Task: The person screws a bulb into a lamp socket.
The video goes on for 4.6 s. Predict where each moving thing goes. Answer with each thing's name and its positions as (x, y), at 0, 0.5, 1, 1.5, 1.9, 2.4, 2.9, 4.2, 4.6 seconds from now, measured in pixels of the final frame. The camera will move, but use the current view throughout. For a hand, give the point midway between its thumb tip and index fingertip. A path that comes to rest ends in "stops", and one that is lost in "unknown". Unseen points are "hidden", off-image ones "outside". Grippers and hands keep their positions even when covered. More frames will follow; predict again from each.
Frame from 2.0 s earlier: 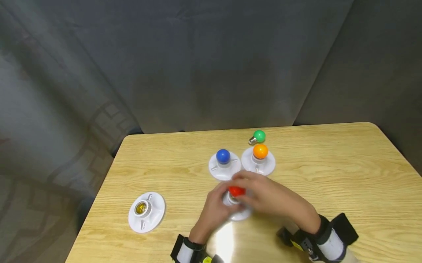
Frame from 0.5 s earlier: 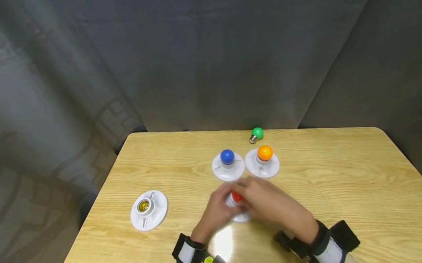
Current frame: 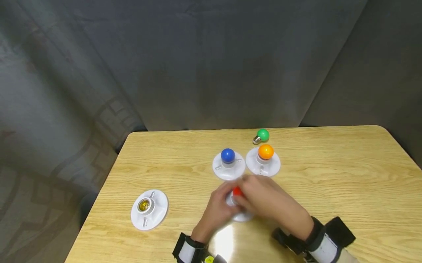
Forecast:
right hand: (243, 199) (237, 193) (235, 195) (239, 201) (239, 198) (237, 197) (238, 203) (232, 200) (236, 203)

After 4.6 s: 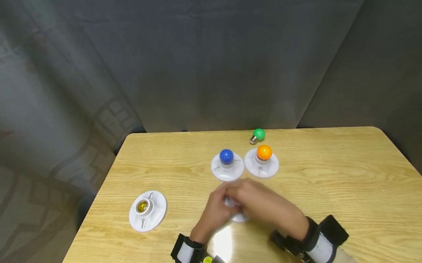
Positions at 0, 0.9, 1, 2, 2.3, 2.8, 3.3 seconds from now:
right hand: (235, 204) (235, 194) (234, 194) (236, 197) stops

